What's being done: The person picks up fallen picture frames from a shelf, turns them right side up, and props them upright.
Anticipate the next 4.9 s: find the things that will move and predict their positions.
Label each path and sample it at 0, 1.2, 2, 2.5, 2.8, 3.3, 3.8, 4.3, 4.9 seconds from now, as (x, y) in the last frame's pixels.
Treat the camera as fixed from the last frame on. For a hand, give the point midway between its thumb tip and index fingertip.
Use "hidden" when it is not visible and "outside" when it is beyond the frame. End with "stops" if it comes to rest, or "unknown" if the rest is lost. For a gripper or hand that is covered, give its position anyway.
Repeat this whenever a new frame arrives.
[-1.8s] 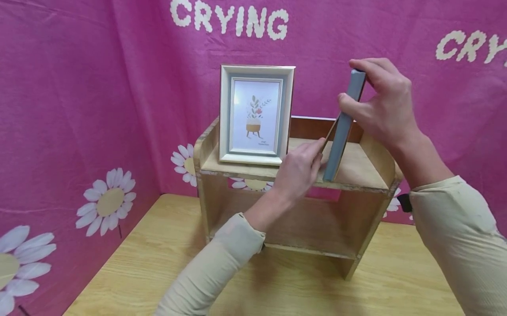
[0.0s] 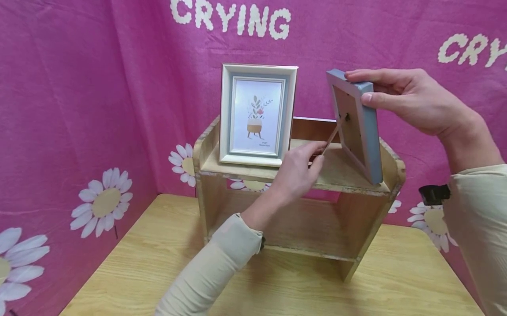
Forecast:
left hand: (325, 150) (319, 147) (315, 148) (313, 147) (316, 143) (356, 154) (355, 155) (353, 155) (343, 154)
right hand: (355, 92) (343, 92) (334, 88) (329, 85) (330, 85) (328, 85) (332, 84) (338, 82) (334, 79)

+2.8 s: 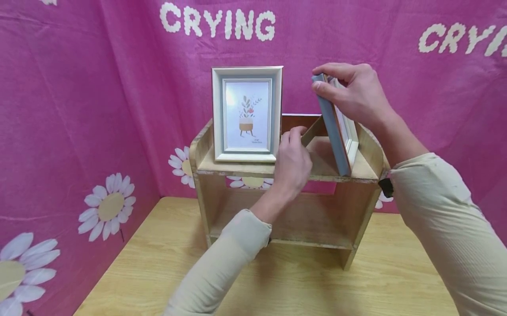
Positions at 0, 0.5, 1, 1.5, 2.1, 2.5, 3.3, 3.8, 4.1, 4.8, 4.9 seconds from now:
left hand: (306, 137) (343, 145) (342, 146) (340, 146) (331, 146) (326, 145) (317, 143) stops
right hand: (313, 82) (312, 81) (315, 81) (321, 78) (317, 75) (319, 73) (324, 70) (325, 70) (329, 70) (334, 71) (334, 70)

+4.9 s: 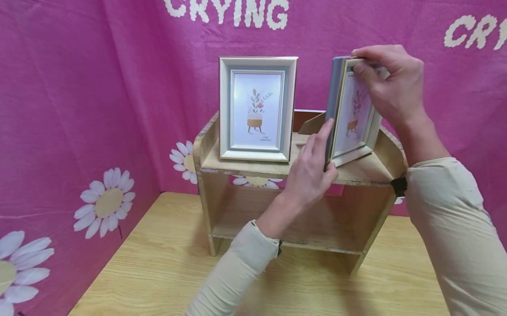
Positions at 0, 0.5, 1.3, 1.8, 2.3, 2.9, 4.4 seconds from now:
left hand: (330, 144) (328, 143) (324, 140) (320, 139) (318, 138) (316, 136) (313, 139)

